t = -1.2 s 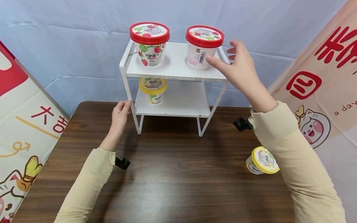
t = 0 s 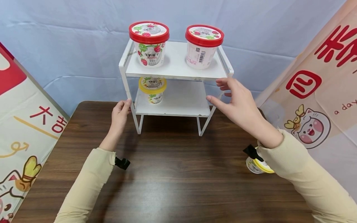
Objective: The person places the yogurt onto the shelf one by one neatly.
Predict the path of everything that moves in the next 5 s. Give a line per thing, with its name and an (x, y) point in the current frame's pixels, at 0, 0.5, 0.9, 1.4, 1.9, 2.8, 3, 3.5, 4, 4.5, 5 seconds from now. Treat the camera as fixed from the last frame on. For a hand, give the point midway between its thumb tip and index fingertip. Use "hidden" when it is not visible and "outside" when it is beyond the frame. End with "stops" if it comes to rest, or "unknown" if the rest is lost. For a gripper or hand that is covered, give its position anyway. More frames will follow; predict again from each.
right hand: (217, 90) (218, 105) (219, 115) (223, 121) (223, 128) (229, 135) (232, 136) (244, 137) (253, 138) (263, 141) (270, 146)

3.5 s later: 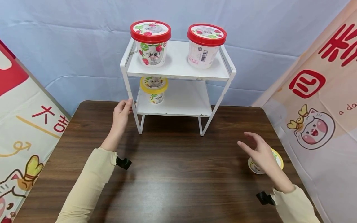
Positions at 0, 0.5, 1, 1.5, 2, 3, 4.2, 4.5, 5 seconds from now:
yogurt cup with yellow lid: (265, 161) (265, 161) (265, 161) (265, 161) (265, 161) (266, 161) (266, 159) (266, 157) (261, 154)
right hand: (246, 137) (255, 138) (266, 142) (273, 146) (279, 151) (279, 161) (267, 158) (267, 156) (264, 155)

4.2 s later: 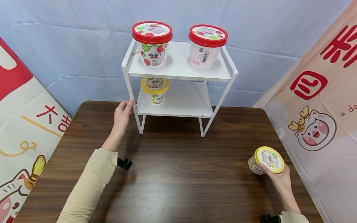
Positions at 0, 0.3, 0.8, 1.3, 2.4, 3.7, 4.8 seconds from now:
yogurt cup with yellow lid: (267, 160) (266, 159) (262, 155) (255, 152) (231, 142) (211, 135) (211, 122)
right hand: (268, 159) (268, 158) (265, 156) (263, 152) (240, 143) (220, 134) (220, 120)

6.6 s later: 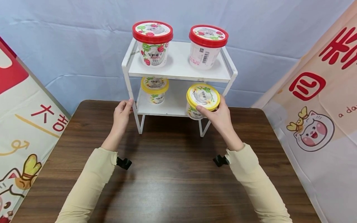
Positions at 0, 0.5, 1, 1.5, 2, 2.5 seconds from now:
yogurt cup with yellow lid: (201, 102) (198, 97) (197, 93) (195, 91) stops
right hand: (209, 99) (204, 95) (203, 88) stops

